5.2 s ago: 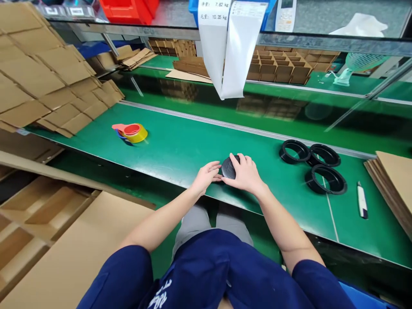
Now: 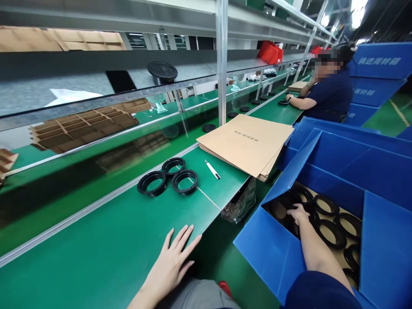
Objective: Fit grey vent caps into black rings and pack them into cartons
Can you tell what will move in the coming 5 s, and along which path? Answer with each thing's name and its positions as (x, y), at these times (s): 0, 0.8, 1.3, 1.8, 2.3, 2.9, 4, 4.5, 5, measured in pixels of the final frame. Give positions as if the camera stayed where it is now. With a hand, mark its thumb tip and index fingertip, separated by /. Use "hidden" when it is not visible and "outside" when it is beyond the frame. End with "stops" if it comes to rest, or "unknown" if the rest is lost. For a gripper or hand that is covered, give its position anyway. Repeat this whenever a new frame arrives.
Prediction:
bunch of black rings: (285, 209) (166, 190) (93, 254) (130, 212) stops
blue plastic box flap: (387, 249) (387, 249) (387, 249) (387, 249) (387, 249) outside outside outside outside
left hand: (190, 256)/(201, 238) (192, 263)/(200, 242) (186, 263)/(195, 246) (188, 257)/(194, 236) stops
right hand: (285, 208)/(293, 201) (161, 211)/(148, 199) (91, 259)/(92, 234) (324, 184)/(320, 177) unknown

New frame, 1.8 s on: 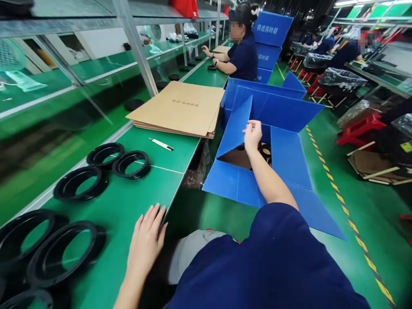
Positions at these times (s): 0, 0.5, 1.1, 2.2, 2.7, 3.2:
blue plastic box flap: (288, 156) (288, 156) (327, 144) (327, 145) (328, 148) (318, 152)

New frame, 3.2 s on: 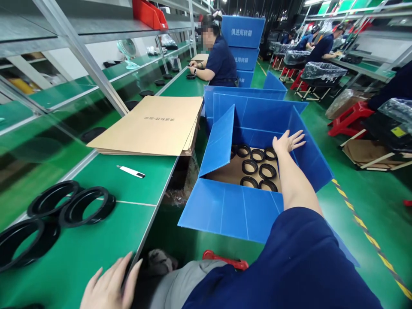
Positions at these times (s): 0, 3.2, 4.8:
left hand: (130, 277)/(141, 250) outside/(122, 303) unknown

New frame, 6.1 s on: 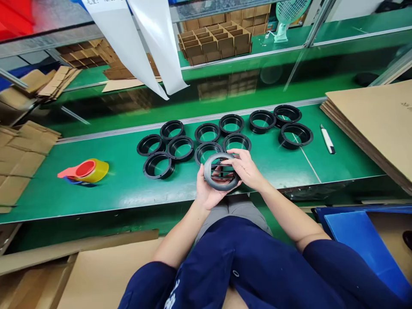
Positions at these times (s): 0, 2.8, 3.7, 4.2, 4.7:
black plastic ring: (237, 144) outside hidden hidden hidden
left hand: (204, 163)/(225, 163) outside unknown

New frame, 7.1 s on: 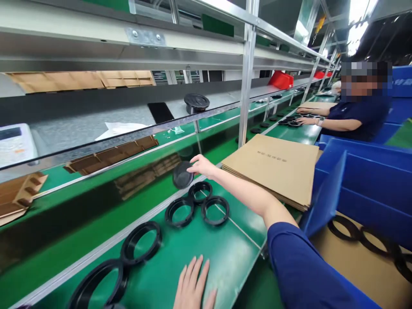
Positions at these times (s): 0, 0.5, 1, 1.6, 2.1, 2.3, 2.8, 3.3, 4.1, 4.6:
grey round vent cap: (183, 175) outside outside outside outside outside (188, 287) (176, 289) (175, 283) (215, 204)
left hand: (210, 285)/(210, 260) outside/(225, 299) outside outside/(149, 299) outside/(155, 287) (137, 308)/(161, 277) (175, 272)/(184, 250) (157, 284)/(168, 258) (159, 274)/(172, 253) (164, 266)/(180, 251)
right hand: (187, 170)/(192, 162) outside outside outside (200, 294)/(180, 290) outside/(179, 290) outside/(187, 251) (187, 281)/(180, 270) outside/(174, 273) (208, 218)/(218, 192)

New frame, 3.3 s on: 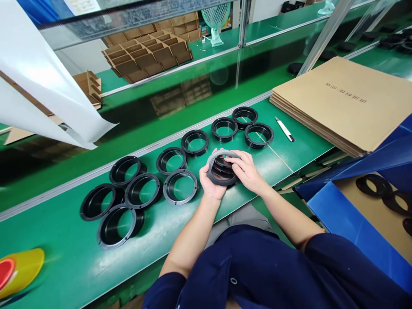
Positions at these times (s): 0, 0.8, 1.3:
grey round vent cap: (223, 168) (220, 166) (252, 128)
right hand: (233, 165)/(224, 161) (219, 188)/(218, 161) (244, 136)/(259, 116)

